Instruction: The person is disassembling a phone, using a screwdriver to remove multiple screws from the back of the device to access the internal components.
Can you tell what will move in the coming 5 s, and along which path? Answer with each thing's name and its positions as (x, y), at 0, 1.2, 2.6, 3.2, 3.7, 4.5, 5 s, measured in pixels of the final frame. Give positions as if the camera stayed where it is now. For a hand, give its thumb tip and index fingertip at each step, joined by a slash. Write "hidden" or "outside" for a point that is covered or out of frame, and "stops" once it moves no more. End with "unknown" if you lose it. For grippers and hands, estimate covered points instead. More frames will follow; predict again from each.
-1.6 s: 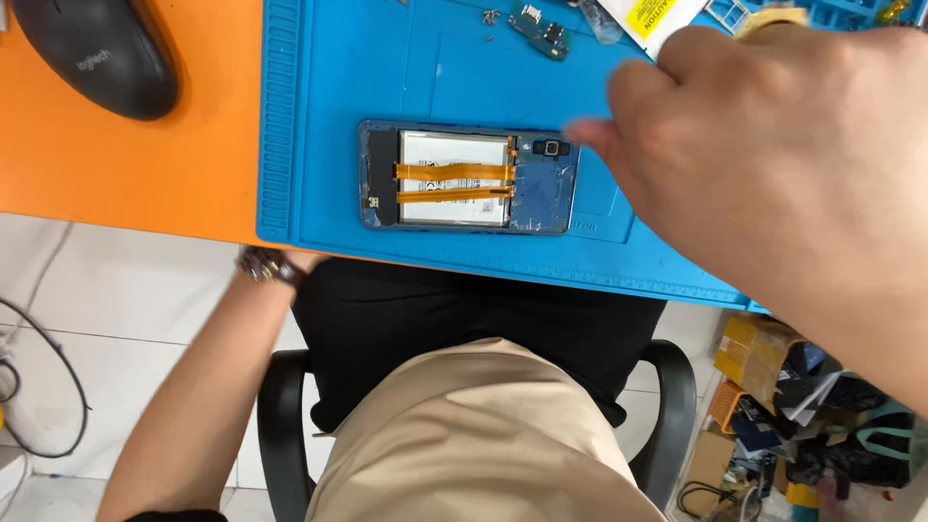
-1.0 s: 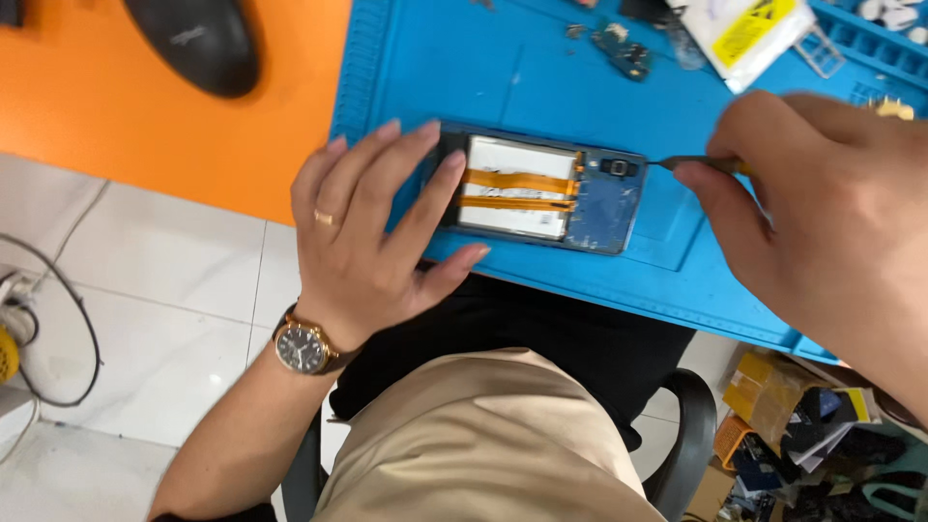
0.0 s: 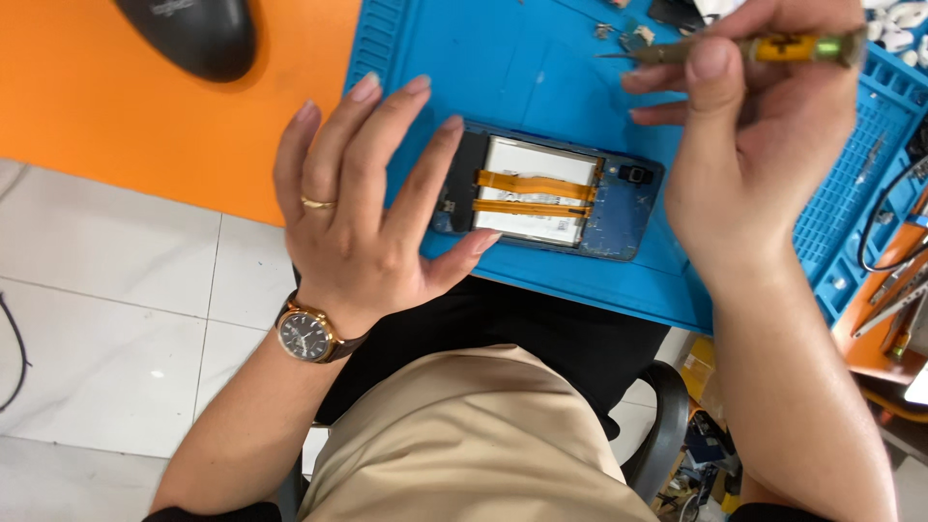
yellow and green precision screwdriver: (751, 51) (568, 217) hidden hidden hidden (777, 33) (752, 26)
left hand: (493, 237)/(454, 125) (479, 217)/(462, 147) (486, 229)/(467, 162) (471, 228)/(462, 157) (472, 223)/(454, 155) (485, 214)/(473, 140) (486, 220)/(473, 141)
right hand: (705, 48)/(729, 35) (533, 205)/(553, 202) (519, 79)/(578, 148) (523, 102)/(536, 120) (489, 109)/(607, 125) (744, 27)/(765, 10) (710, 21)/(734, 11)

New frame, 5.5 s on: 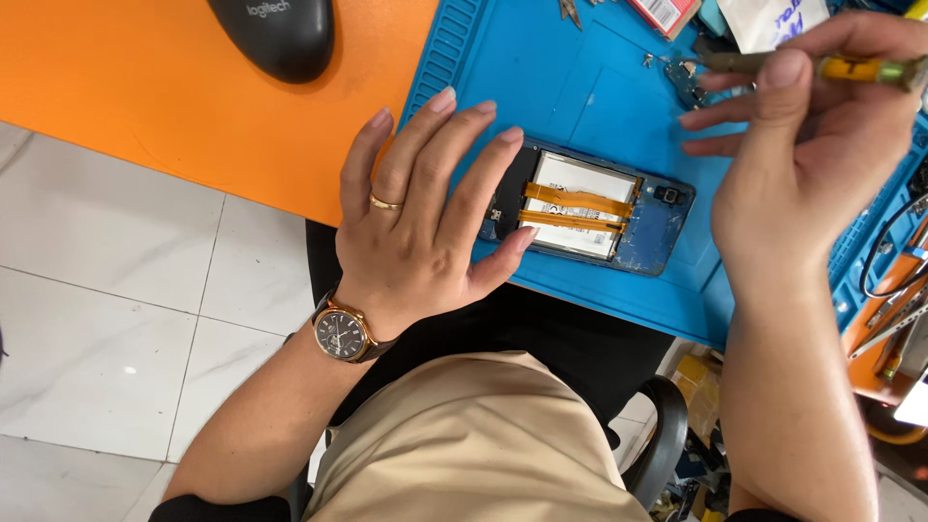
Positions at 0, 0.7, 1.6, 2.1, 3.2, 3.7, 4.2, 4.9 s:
yellow and green precision screwdriver: (812, 67) (652, 185) (606, 145) (609, 142) hidden hidden (533, 145) (628, 199)
left hand: (530, 224)/(513, 135) (530, 207)/(518, 191) (518, 197)/(499, 210) (514, 193)/(497, 212) (510, 211)/(500, 211) (509, 211)/(495, 212) (510, 209)/(491, 212) (522, 200)/(501, 207)
right hand: (776, 55)/(803, 44) (624, 182)/(625, 173) (575, 140)/(598, 127) (578, 135)/(603, 125) (486, 126)/(639, 175) (624, 135)/(584, 156) (558, 137)/(610, 161) (600, 201)/(598, 185)

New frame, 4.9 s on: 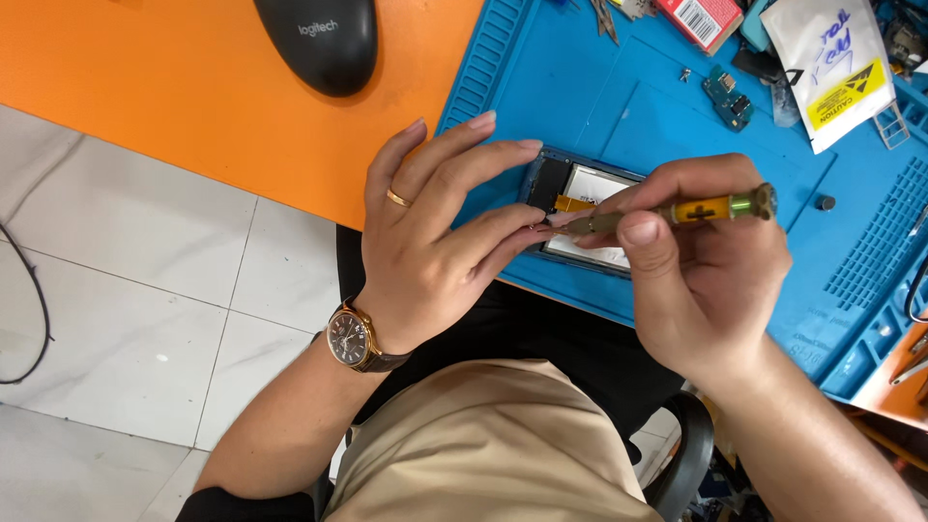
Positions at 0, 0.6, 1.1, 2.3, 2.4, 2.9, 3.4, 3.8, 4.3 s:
yellow and green precision screwdriver: (667, 215) (662, 224) (675, 235) (654, 236) (651, 236) (648, 214) (618, 214) stops
left hand: (557, 211)/(536, 218) (555, 217)/(538, 217) (553, 215)/(537, 221) (554, 215)/(531, 224) (552, 216)/(531, 222) (524, 227)/(512, 216) (450, 225)/(464, 234) (445, 224)/(457, 235) (456, 223)/(456, 222)
right hand: (639, 217)/(636, 199) (637, 222)/(639, 208) (652, 230)/(648, 212) (628, 233)/(635, 214) (627, 233)/(632, 216) (621, 207)/(630, 195) (584, 208)/(607, 191) stops

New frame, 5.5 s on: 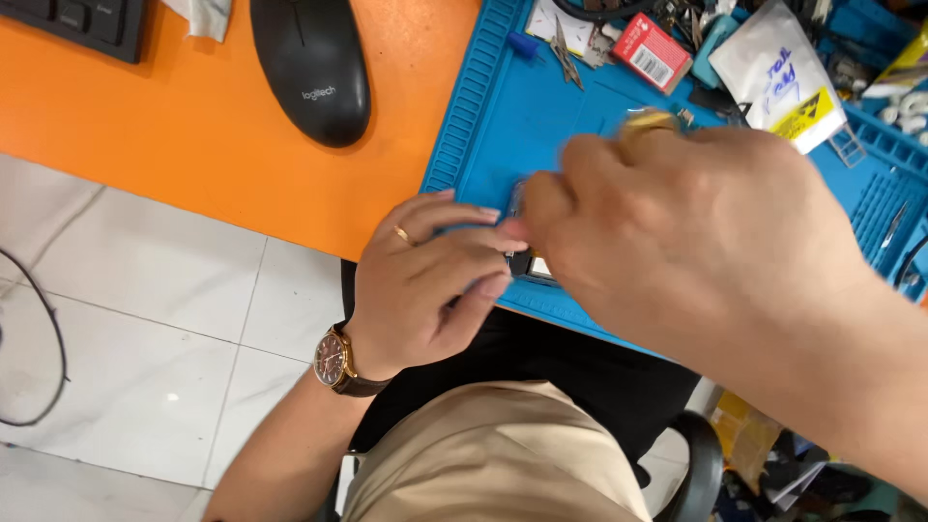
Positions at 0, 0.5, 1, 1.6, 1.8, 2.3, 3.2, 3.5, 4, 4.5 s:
yellow and green precision screwdriver: hidden hidden (739, 221) (678, 292) (669, 291) (660, 301) (786, 336) (846, 342) (787, 326) (879, 324)
left hand: (494, 268)/(502, 275) (526, 279)/(512, 273) (550, 270)/(537, 260) (546, 274)/(544, 262) (546, 273)/(545, 265) (546, 273)/(545, 268) (548, 264)/(538, 262) (543, 254)/(548, 247) (548, 246)/(546, 239) (548, 242)/(544, 234)
right hand: (574, 190)/(609, 234) (575, 172)/(575, 198) (686, 225)/(699, 199) (671, 302)/(653, 275) (659, 296)/(649, 275) (646, 306)/(638, 284) (779, 339)/(755, 302) (836, 340)/(830, 320) (767, 324)/(770, 303) (855, 325)/(843, 294)

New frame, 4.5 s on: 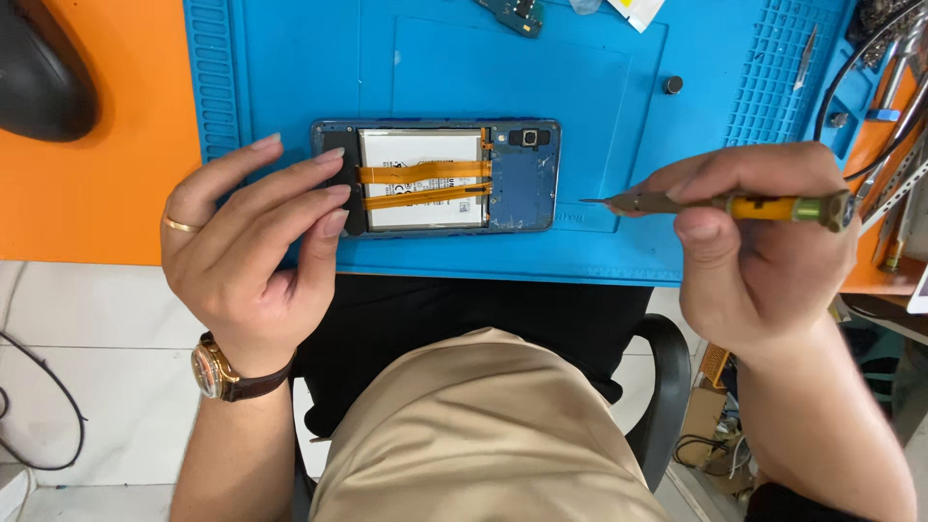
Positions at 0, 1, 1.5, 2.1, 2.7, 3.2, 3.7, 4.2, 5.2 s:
yellow and green precision screwdriver: (725, 207) (668, 248) (657, 272) (680, 180) (572, 242) (560, 230) (589, 219) (657, 188) (782, 225)
left hand: (329, 201)/(342, 190) (338, 198)/(350, 186) (344, 194)/(352, 184) (340, 191)/(350, 176) (341, 191)/(353, 173) (342, 193)/(351, 172) (342, 191)/(353, 173) (344, 192)/(354, 179) (330, 222)/(326, 208)
right hand: (693, 217)/(691, 179) (628, 246)/(642, 232) (620, 270)/(631, 254) (650, 195)/(644, 176) (567, 220)/(565, 216) (594, 192)/(576, 217) (636, 172)/(595, 199) (638, 185)/(633, 186) (751, 207)/(761, 210)

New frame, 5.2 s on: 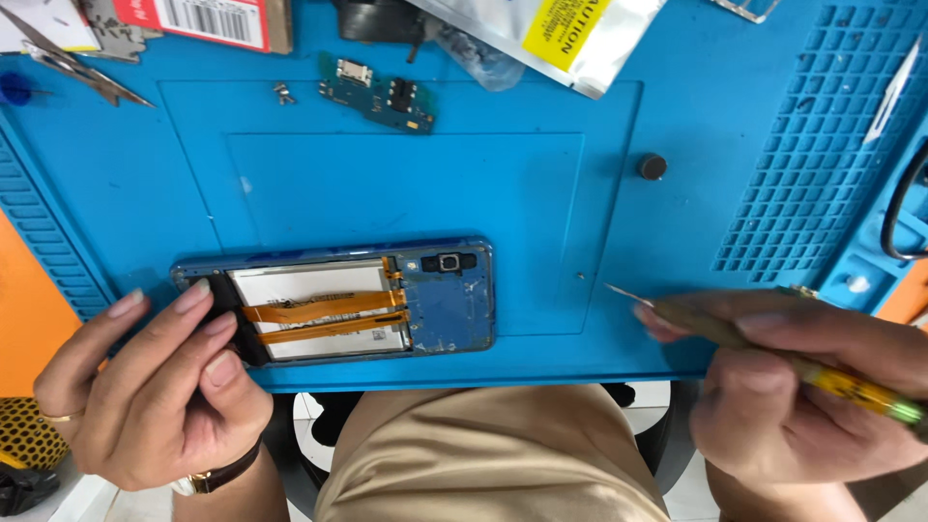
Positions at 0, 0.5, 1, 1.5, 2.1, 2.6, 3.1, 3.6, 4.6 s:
yellow and green precision screwdriver: (790, 365) (732, 351) (732, 366) (624, 368) (620, 346) (618, 355) (572, 507) (628, 397) (610, 448)
tiny silver screw: (580, 274) (574, 266) (580, 277) (486, 347) (491, 335) (494, 333) hidden hidden hidden
left hand: (214, 358)/(226, 317) (199, 355)/(220, 305) (188, 367)/(220, 309) (182, 369)/(215, 307) (179, 368)/(221, 311) (188, 364)/(220, 309) (185, 380)/(210, 327) (182, 384)/(196, 346) (192, 372)/(184, 352)
right hand: (744, 340)/(770, 322) (678, 339)/(697, 302) (687, 358)/(709, 312) (584, 371)/(589, 340) (577, 342)/(586, 323) (576, 353)/(594, 324) (541, 488)/(496, 440) (581, 414)/(674, 432) (555, 417)/(594, 399)

